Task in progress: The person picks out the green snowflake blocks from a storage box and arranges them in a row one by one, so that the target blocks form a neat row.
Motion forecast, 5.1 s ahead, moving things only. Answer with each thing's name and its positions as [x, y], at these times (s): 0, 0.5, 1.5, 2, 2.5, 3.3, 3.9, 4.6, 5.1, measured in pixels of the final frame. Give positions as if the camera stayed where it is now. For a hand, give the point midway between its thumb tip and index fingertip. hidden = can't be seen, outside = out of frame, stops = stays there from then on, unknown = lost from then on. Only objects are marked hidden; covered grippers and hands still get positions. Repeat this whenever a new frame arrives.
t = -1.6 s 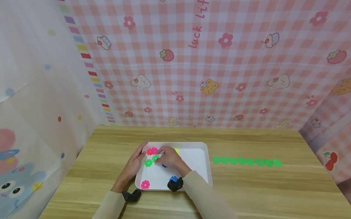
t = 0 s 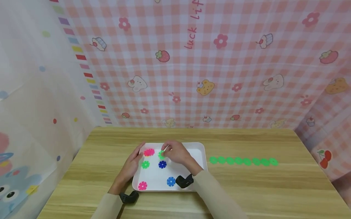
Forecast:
green snowflake block: [161, 155] [177, 151] [241, 147] [277, 152] [285, 160] [282, 161] stops
right hand: [161, 151] [177, 147] [238, 142] [272, 148] [279, 155] [279, 157] [279, 155] [250, 143] [214, 141]

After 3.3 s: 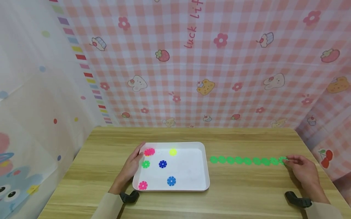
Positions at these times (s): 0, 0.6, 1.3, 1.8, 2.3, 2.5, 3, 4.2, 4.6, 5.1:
right hand: [280, 157] [280, 155] [251, 142] [215, 141] [175, 151] [163, 158] [148, 162] stops

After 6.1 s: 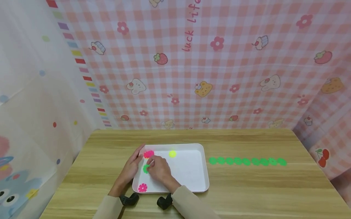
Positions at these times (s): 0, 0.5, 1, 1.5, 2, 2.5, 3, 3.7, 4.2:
green snowflake block: [146, 169] [153, 165] [165, 158] [184, 154] [217, 148] [256, 147] [288, 154] [291, 160] [290, 161]
right hand: [149, 164] [154, 160] [165, 154] [185, 150] [216, 145] [253, 144] [283, 152] [286, 156] [288, 158]

